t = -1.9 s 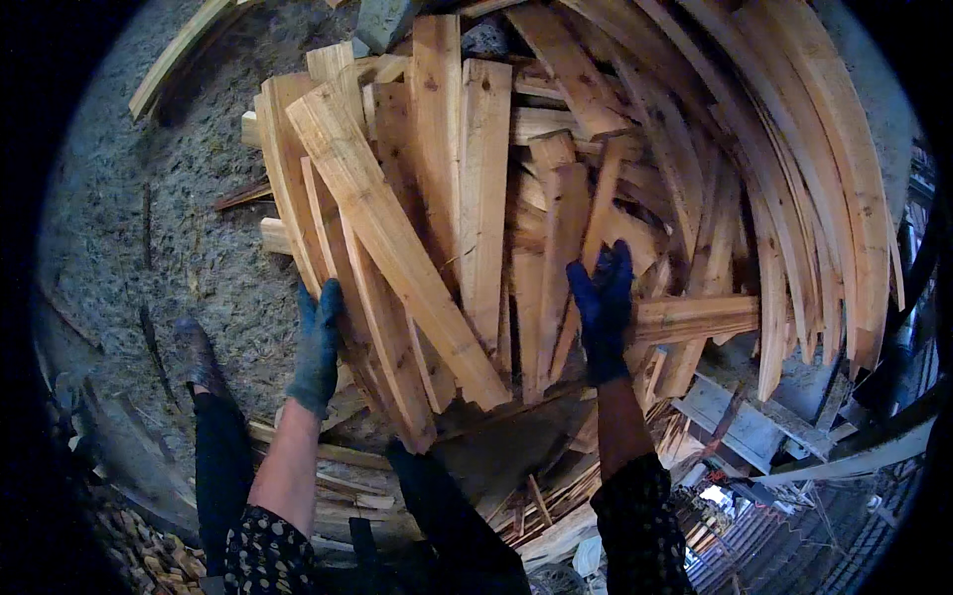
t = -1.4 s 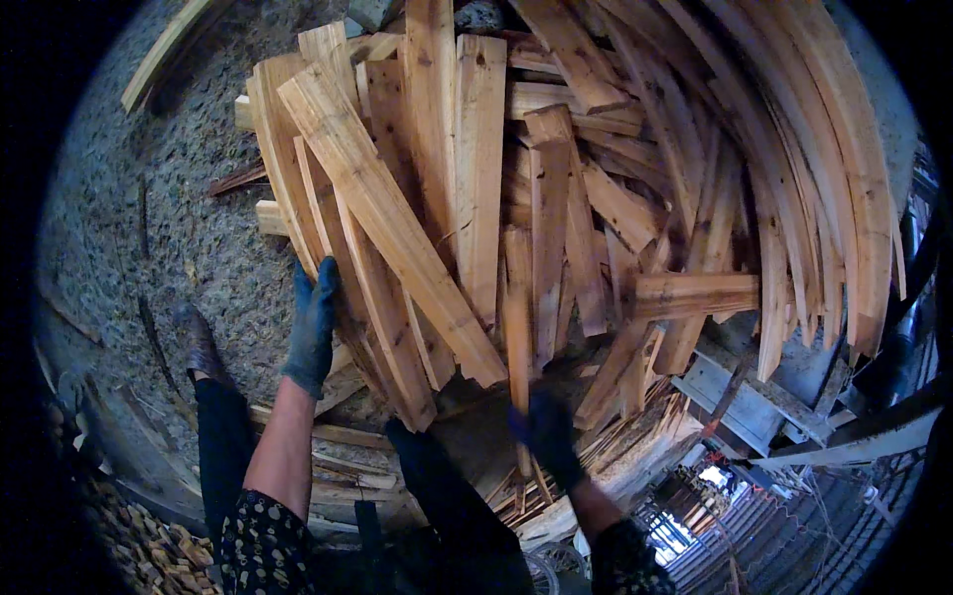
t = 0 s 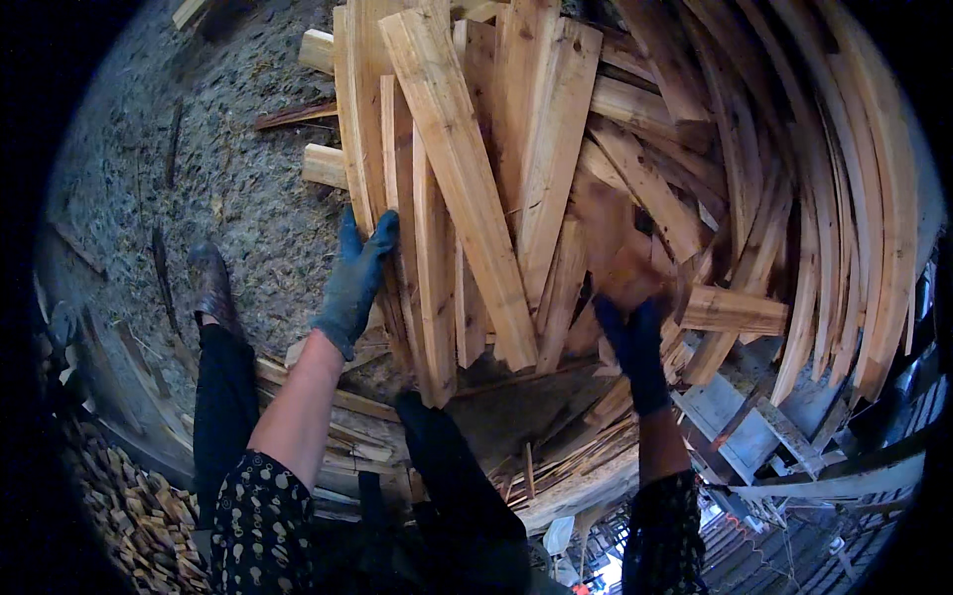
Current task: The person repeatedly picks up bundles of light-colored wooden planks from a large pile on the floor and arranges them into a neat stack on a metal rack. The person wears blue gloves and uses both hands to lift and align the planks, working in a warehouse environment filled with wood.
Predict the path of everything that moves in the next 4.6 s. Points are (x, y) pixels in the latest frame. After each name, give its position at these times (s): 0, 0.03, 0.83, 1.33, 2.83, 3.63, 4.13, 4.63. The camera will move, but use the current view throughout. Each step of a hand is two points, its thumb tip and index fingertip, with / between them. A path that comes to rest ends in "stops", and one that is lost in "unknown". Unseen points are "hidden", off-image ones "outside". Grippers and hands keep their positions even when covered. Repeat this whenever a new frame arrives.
bundle of wide wooden planks: (432, 208) (429, 208) (433, 199) (454, 188) (368, 220) (279, 274) hidden hidden
wide light wooden plank: (462, 193) (462, 193) (462, 193) (481, 184) hidden hidden hidden hidden
reddish wooden planks: (618, 253) (606, 266) (602, 304) (477, 211) hidden hidden hidden hidden
left hand: (390, 216)/(373, 202) (391, 216)/(373, 202) (379, 220)/(375, 210) (351, 211)/(388, 212) (274, 259)/(292, 245) (228, 389)/(255, 370) unknown
right hand: (601, 291)/(619, 261) (594, 303)/(612, 273) (568, 350)/(588, 323) (598, 264)/(599, 244) (452, 283)/(440, 263) (413, 306)/(396, 296) unknown

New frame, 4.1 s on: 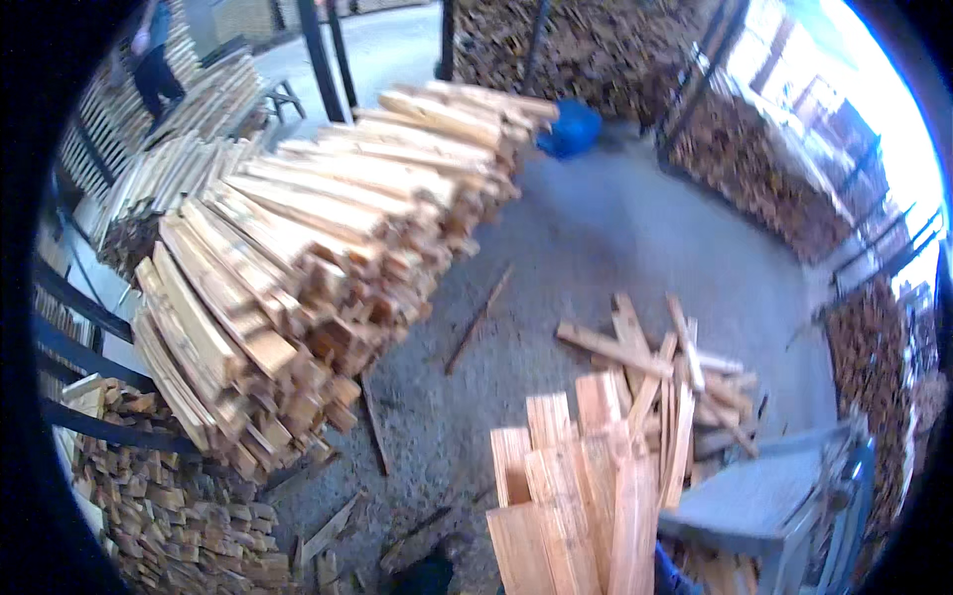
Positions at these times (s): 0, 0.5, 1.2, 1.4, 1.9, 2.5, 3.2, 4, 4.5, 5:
bundle of wide wooden planks: (573, 498) (562, 319) (432, 97) (402, 92) (421, 113) (400, 116) hidden hidden hidden hidden
right hand: (615, 490)/(594, 488) (612, 340)/(587, 352) (469, 99)/(459, 100) (423, 97)/(418, 97) (512, 179)/(511, 172) (602, 468)/(596, 469) outside outside outside outside

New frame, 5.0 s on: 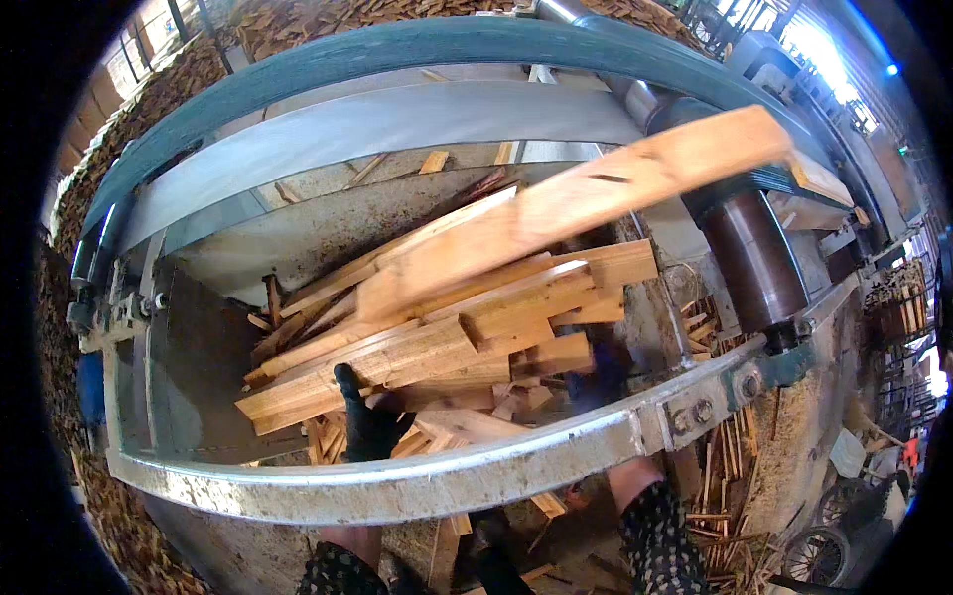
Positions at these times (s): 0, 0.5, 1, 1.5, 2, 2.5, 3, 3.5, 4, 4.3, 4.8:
bundle of narrow wooden planks: (402, 364) (420, 398) (407, 422) (419, 491) (413, 491) (399, 507) (389, 517) (381, 523) (417, 542) (394, 540) (402, 543)
long narrow wooden slat: hidden hidden hidden hidden hidden hidden hidden hidden (422, 508) (422, 508) (390, 520)
long pale wooden plank: hidden hidden hidden hidden hidden hidden hidden (420, 462) (420, 462) (410, 454) (427, 489)
left hand: (399, 403)/(368, 372) (365, 429)/(372, 413) (390, 453)/(410, 439) (388, 496)/(413, 473) (428, 499)/(434, 497) (432, 519)/(424, 509) (430, 530)/(424, 518) (440, 545)/(438, 533) (446, 548)/(438, 541) (426, 531)/(394, 525) (389, 521)/(395, 513)
right hand: (587, 370)/(581, 358) (579, 455)/(570, 442) (488, 459)/(470, 415) (465, 456)/(459, 405) (473, 495)/(471, 458) (470, 497)/(466, 471) (414, 505)/(410, 486) (415, 533)/(415, 512) (467, 520)/(465, 500) (485, 509)/(484, 487) (475, 545)/(474, 533)

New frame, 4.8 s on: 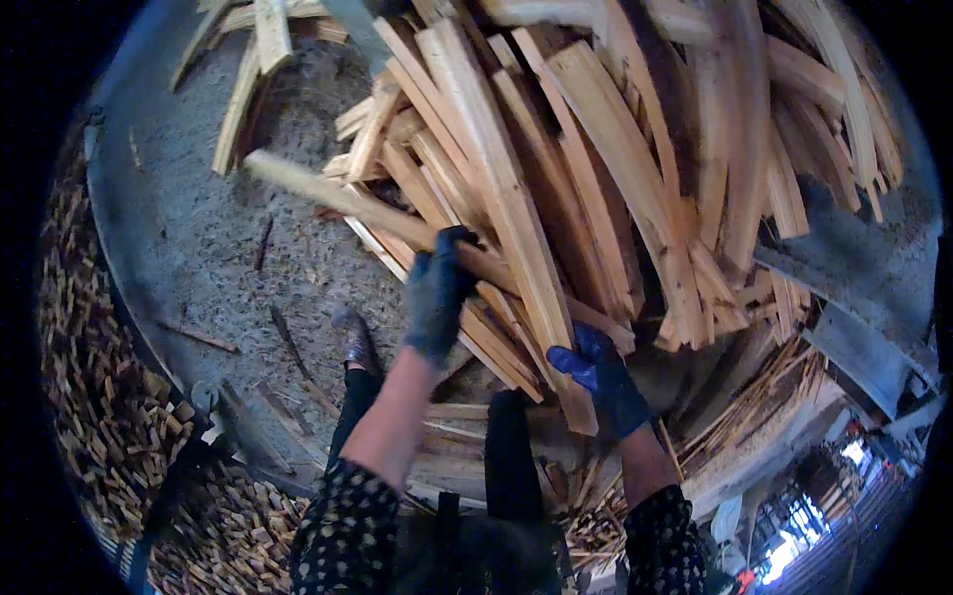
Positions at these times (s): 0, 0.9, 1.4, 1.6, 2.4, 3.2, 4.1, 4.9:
bundle of narrow wooden planks: (447, 312) (447, 312) (447, 312) (447, 312) (462, 269) (434, 261) (448, 286) (478, 423)
long narrow wooden slat: (432, 241) (407, 335) hidden hidden hidden hidden hidden hidden
long pale wooden plank: (514, 223) (468, 264) (468, 264) (468, 264) (424, 279) (406, 286) (409, 288) hidden
left hand: (448, 242)/(457, 234) (422, 339)/(440, 332) (418, 351)/(419, 343) (414, 326)/(419, 320) (399, 287)/(436, 281) (440, 319)/(439, 295) (397, 314)/(443, 301) (465, 489)/(495, 473)
right hand: (551, 354)/(551, 331) (511, 422)/(519, 374) (663, 419)/(673, 401) (606, 368)/(623, 352) (534, 328)/(560, 280) (498, 350)/(529, 290) (529, 277)/(530, 249) (574, 441)/(567, 430)

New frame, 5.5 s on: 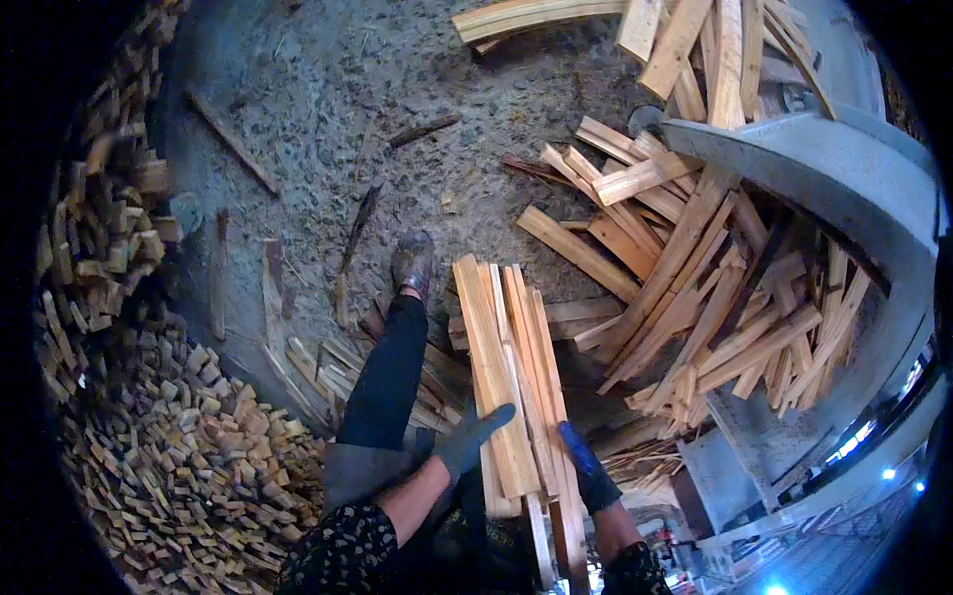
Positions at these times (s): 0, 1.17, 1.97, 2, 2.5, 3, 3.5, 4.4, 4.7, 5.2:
bundle of narrow wooden planks: (518, 402) (504, 327) hidden hidden hidden hidden hidden hidden hidden hidden
left hand: (507, 414)/(501, 404) (474, 422)/(497, 391) unknown
right hand: (563, 438)/(548, 428) (550, 419)/(546, 397) unknown

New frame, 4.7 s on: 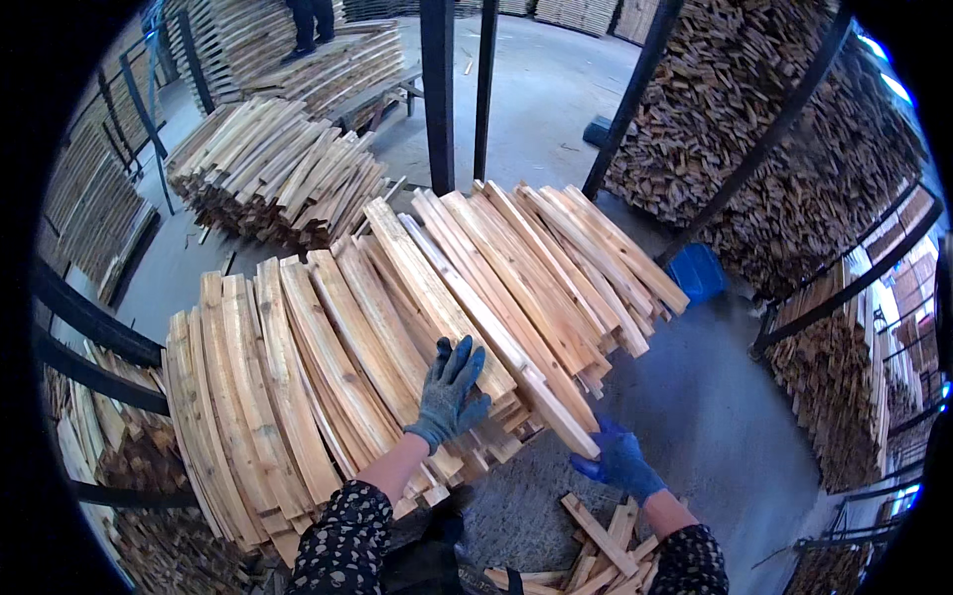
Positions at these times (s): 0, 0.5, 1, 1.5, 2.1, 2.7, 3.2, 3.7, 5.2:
small bunch of long wooden slats: (503, 342) (480, 361) (471, 379) (561, 393) (620, 406) (715, 411) (710, 313) (639, 266) (647, 252)
left hand: (486, 394)/(479, 349) (496, 390)/(530, 396) (560, 453)/(552, 447) (623, 459)/(621, 464) (701, 495)/(682, 493) (738, 445)/(728, 454) (729, 315)/(726, 320) (662, 244)/(652, 244) (697, 270)/(683, 266)
right hand: (577, 457)/(584, 433) (553, 482)/(556, 435) (554, 424)/(561, 395) (652, 508)/(644, 479) (700, 535)/(708, 481) (732, 474)/(736, 456) (734, 321)/(723, 323) (654, 268)/(646, 263) (676, 257)/(659, 255)

